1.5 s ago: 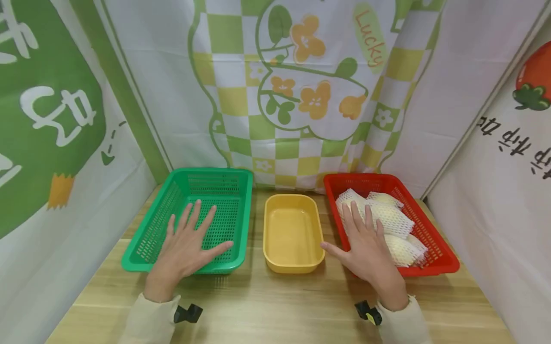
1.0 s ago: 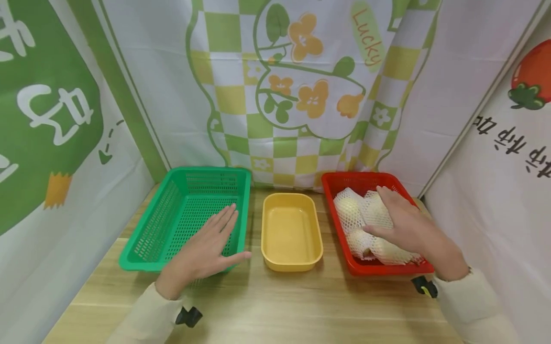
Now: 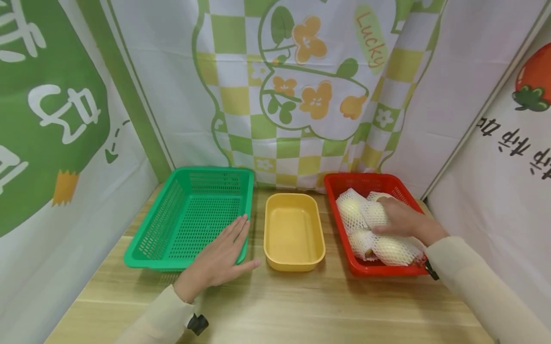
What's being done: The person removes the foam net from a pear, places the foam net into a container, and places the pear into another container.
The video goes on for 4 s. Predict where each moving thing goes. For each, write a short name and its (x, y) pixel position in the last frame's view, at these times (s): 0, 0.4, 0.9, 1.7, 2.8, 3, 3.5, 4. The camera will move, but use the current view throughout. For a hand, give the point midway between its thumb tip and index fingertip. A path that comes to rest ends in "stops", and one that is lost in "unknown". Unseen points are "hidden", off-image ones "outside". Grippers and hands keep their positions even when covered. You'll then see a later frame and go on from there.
yellow-green pear: (376, 214) (376, 210) (369, 197) (321, 239) (285, 303) (286, 304) (287, 302) (291, 301)
white foam net: (375, 213) (373, 209) (365, 197) (315, 239) (282, 303) (283, 304) (285, 302) (289, 301)
right hand: (362, 217) (365, 211) (361, 199) (313, 238) (278, 299) (278, 299) (282, 297) (287, 295)

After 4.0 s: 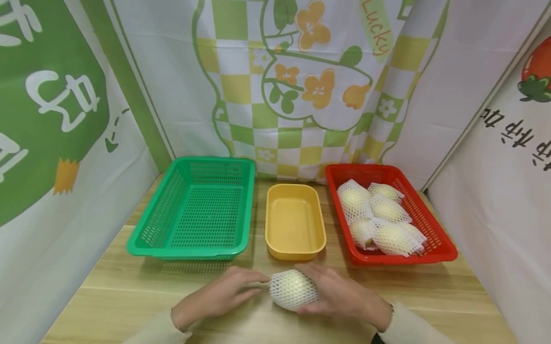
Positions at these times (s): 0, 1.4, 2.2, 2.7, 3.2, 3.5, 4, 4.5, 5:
yellow-green pear: (294, 290) (295, 287) (271, 287) (263, 288) stops
white foam net: (293, 290) (298, 288) (297, 289) (310, 282) (320, 252) (305, 232) (292, 231) (290, 238) (288, 237)
left hand: (259, 282) (284, 283) (267, 283) (257, 285) stops
right hand: (288, 284) (286, 282) (289, 288) (305, 279) (316, 248) (300, 229) (288, 230) (289, 237) (286, 233)

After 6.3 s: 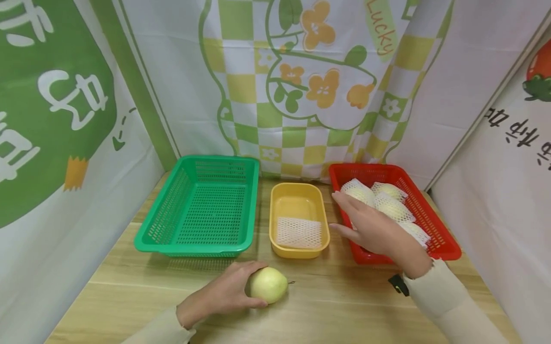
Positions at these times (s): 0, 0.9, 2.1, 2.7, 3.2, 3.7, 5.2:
yellow-green pear: (269, 285) (269, 285) (238, 225) (227, 220) (231, 226) (232, 232) hidden
left hand: (261, 281) (264, 281) (242, 225) (229, 219) (231, 224) (232, 230) (249, 235)
right hand: (324, 211) (328, 238) unknown

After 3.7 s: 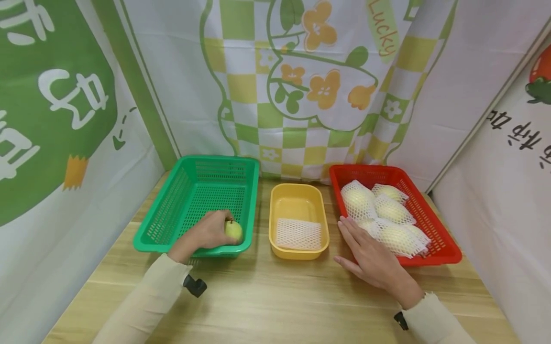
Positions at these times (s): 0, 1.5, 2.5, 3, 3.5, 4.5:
yellow-green pear: (396, 240) (396, 240) (396, 240) (396, 240) (390, 234) (394, 219)
white foam net: (399, 241) (399, 241) (399, 241) (399, 241) (387, 233) (391, 218)
left hand: (232, 230) (249, 236) (252, 246) stops

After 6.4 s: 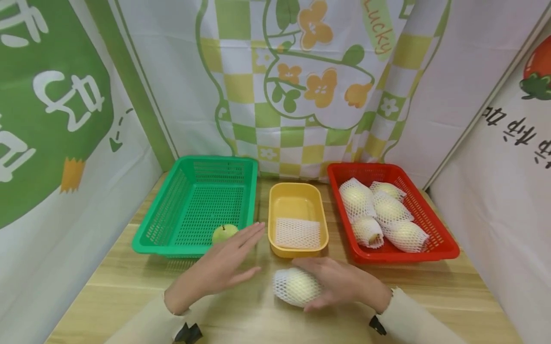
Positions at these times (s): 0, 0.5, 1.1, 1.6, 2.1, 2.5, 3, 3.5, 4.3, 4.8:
yellow-green pear: (299, 287) (301, 285) (304, 285) (301, 284) (297, 283) (283, 282) (266, 282) stops
white foam net: (297, 287) (300, 285) (304, 284) (305, 283) (304, 283) (301, 283) (313, 281) (316, 238) (294, 233) (293, 234)
left hand: (255, 247) (261, 279) (284, 275) (289, 275) (286, 278) (275, 276) (262, 278) stops
right hand: (290, 282) (298, 278) (297, 279) (295, 278) (297, 280) (303, 278) (315, 271) (320, 235) (300, 229) (300, 229)

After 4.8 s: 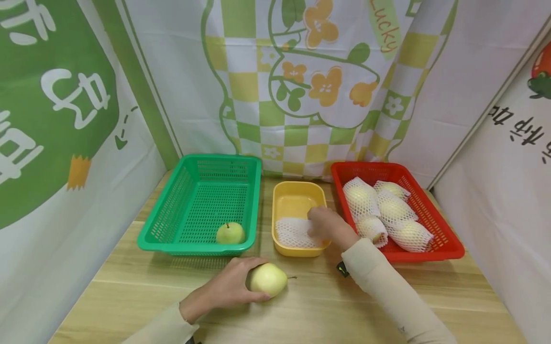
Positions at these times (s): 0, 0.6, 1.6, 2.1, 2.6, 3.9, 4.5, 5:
yellow-green pear: (269, 280) (269, 279) (270, 280) (270, 282) (266, 282) (204, 227) (204, 234) (203, 236)
left hand: (264, 277) (264, 277) (265, 276) (266, 279) (262, 278) (203, 225) (202, 233) (209, 214)
right hand: (304, 228) (304, 216) (331, 229) (330, 236) stops

